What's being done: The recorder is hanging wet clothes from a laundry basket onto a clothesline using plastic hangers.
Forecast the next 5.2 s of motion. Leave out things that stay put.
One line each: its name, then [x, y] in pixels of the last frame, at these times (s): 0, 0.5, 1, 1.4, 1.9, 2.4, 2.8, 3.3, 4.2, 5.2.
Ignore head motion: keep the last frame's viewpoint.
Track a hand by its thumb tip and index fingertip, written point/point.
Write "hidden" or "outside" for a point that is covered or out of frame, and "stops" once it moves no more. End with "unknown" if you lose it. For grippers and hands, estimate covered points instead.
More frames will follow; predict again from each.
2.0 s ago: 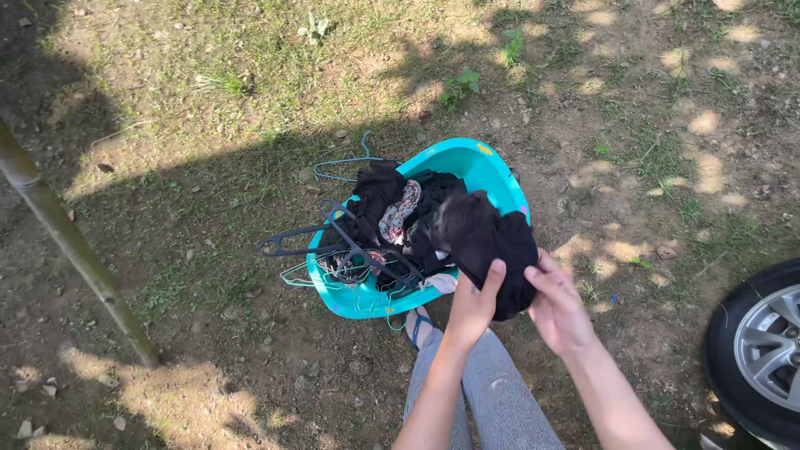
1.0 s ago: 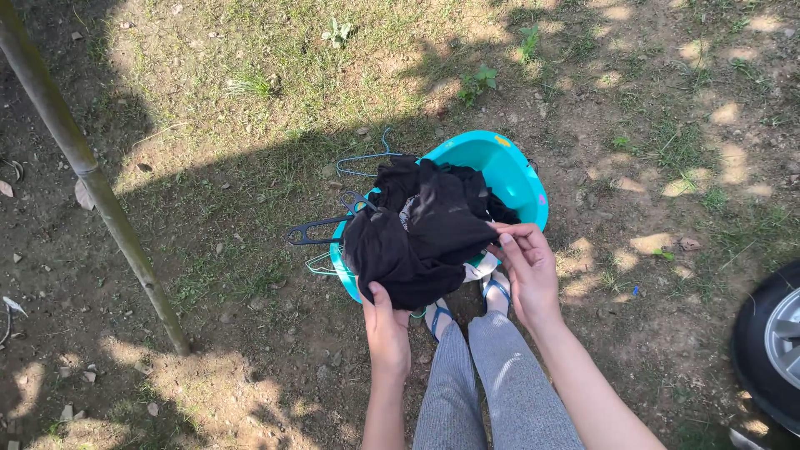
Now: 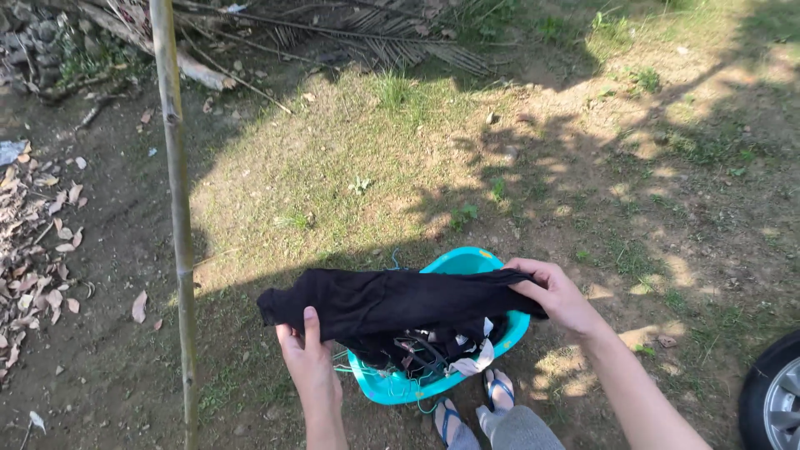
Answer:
black shorts: [400, 302] [488, 343] [489, 294] [529, 264] [573, 239] [569, 244] [535, 251] [522, 260] [521, 277] [471, 338]
left hand: [308, 315]/[302, 305] [430, 338]/[407, 290] [457, 257]/[456, 260] [511, 241]/[514, 207] [456, 208]/[464, 180] [474, 196]/[468, 183] [422, 212]/[438, 188] [427, 223]/[443, 187] [446, 261]/[459, 218] [416, 375]/[434, 324]
right hand: [512, 284]/[500, 286] [472, 273]/[464, 242] [523, 256]/[531, 220] [589, 210]/[613, 182] [647, 208]/[659, 197] [655, 209]/[647, 183] [612, 238]/[587, 217] [583, 265]/[568, 276] [583, 248]/[554, 251] [555, 313]/[542, 289]

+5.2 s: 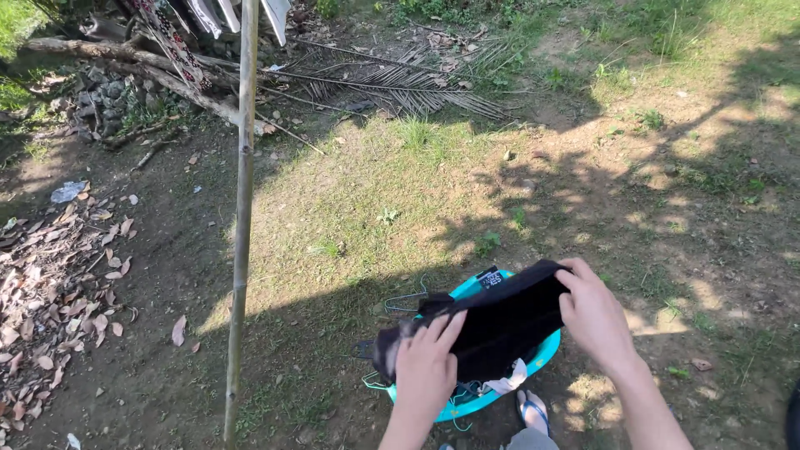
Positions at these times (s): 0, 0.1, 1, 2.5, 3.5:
black shorts: [494, 323] [473, 340] [482, 352] [459, 324] [437, 312]
left hand: [445, 357]/[461, 309] [400, 341]/[416, 299] [412, 351]/[424, 299] [393, 304]/[398, 258] [390, 287]/[402, 239]
right hand: [568, 298]/[556, 280] [539, 328]/[519, 312] [548, 315]/[536, 309] [507, 335]/[462, 316] [484, 334]/[444, 305]

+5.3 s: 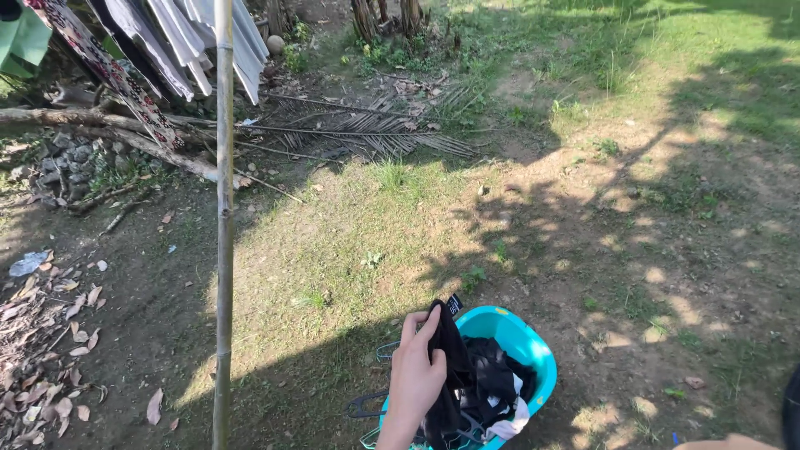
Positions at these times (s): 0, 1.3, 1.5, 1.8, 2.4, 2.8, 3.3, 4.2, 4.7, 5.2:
black shorts: [450, 369] [455, 362] [503, 367] [493, 358] [573, 357] [592, 355] [570, 349] [557, 347] [561, 358] [593, 354]
left hand: [432, 354]/[439, 310] [392, 333]/[404, 290] [424, 361]/[451, 321] [434, 336]/[446, 291] [499, 350]/[524, 308] [507, 361]/[533, 318] [497, 340]/[516, 296] [486, 322]/[501, 274] [494, 317]/[519, 309] [520, 345]/[532, 306]
right hand: outside [531, 370]/[499, 344] [572, 343]/[552, 329] [561, 368]/[531, 336] [649, 342]/[625, 324] [660, 343]/[640, 338] [645, 346]/[621, 324] [636, 355]/[598, 326] [635, 362]/[607, 339] [655, 332]/[631, 317]

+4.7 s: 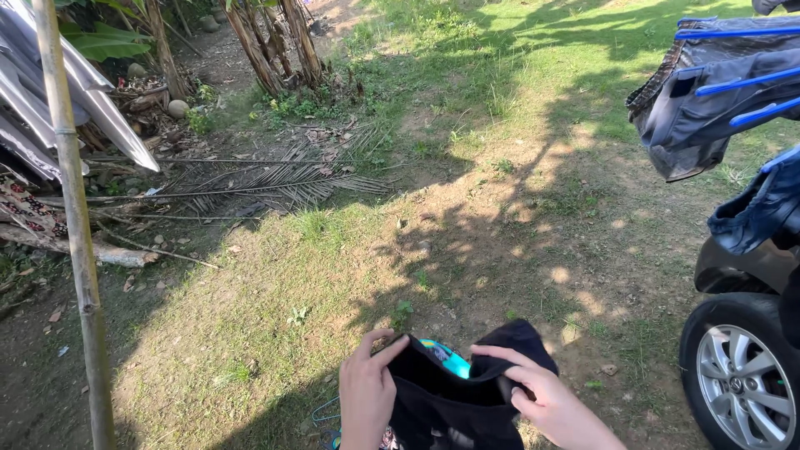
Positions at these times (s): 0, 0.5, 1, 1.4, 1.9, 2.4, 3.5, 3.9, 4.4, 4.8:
black shorts: [456, 400] [484, 389] [480, 388] [487, 391] [473, 390] [452, 394] [460, 390] [458, 390] [465, 393] [458, 392]
left hand: [389, 369]/[413, 355] [417, 394]/[423, 349] [410, 396]/[415, 349] [417, 398]/[422, 350] [403, 382]/[401, 336] [394, 372]/[385, 325] [395, 375]/[391, 330] [394, 369]/[390, 324] [404, 373]/[391, 322] [398, 372]/[384, 323]
right hand: [522, 389]/[495, 371] [535, 354]/[513, 343] [545, 349]/[519, 343] [550, 348]/[528, 347] [536, 357]/[508, 349] [528, 380]/[488, 361] [539, 374]/[506, 367] [534, 373]/[501, 357] [541, 365]/[503, 347] [537, 373]/[497, 348]

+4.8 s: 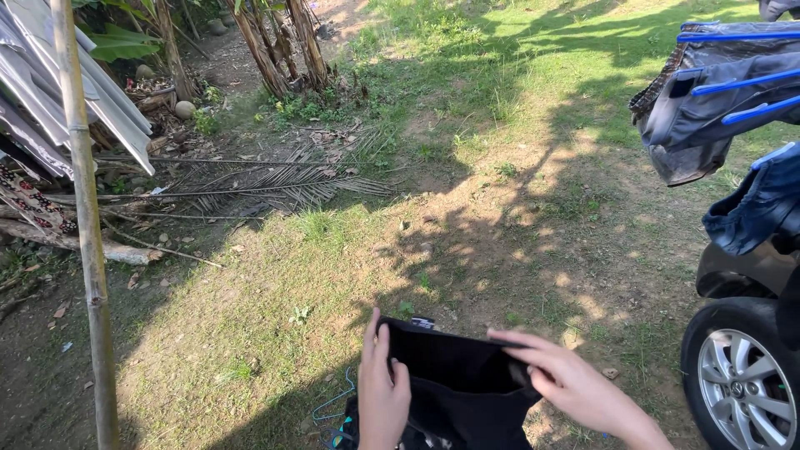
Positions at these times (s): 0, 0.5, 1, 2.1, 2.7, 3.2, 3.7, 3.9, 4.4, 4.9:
black shorts: [460, 390] [484, 391] [472, 391] [491, 386] [451, 389] [465, 384] [481, 391] [452, 391] [481, 379] [465, 396]
left hand: [401, 370]/[387, 321] [420, 394]/[423, 344] [409, 373]/[409, 323] [426, 381]/[432, 333] [390, 355]/[383, 310] [404, 371]/[407, 323] [411, 378]/[419, 329] [387, 366]/[384, 318] [413, 378]/[422, 333] [398, 377]/[403, 335]
right hand: [539, 372]/[499, 348] [547, 349]/[524, 347] [542, 355]/[514, 343] [555, 337]/[533, 337] [535, 369]/[495, 344] [544, 349]/[512, 334] [550, 344]/[526, 337] [535, 367]/[497, 348] [549, 338]/[528, 332] [532, 361]/[501, 353]

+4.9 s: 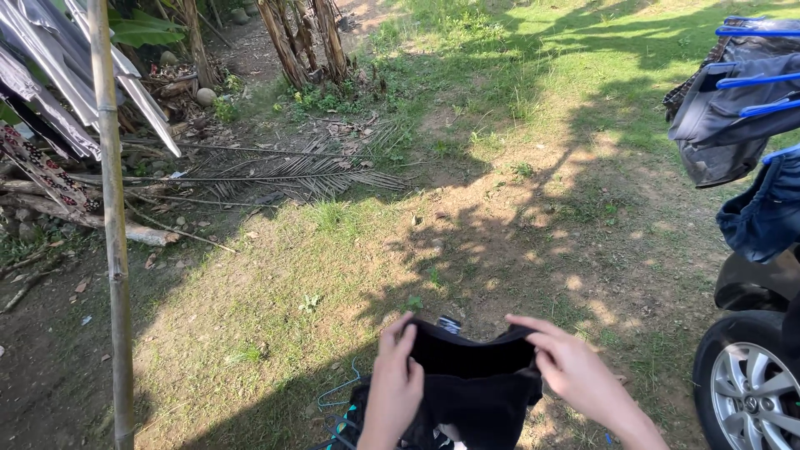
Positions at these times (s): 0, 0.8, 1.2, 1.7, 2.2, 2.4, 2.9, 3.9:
black shorts: [472, 387] [464, 394] [456, 406] [382, 424] outside outside outside outside
left hand: [407, 365]/[414, 324] [403, 371]/[410, 326] [399, 399]/[404, 354] [317, 418]/[314, 370] outside/[239, 412] outside/[253, 439] outside outside
right hand: [542, 358]/[510, 348] [528, 359]/[497, 341] [509, 373]/[488, 371] [447, 414]/[425, 392] [362, 447]/[348, 431] [338, 448]/[331, 436] outside outside

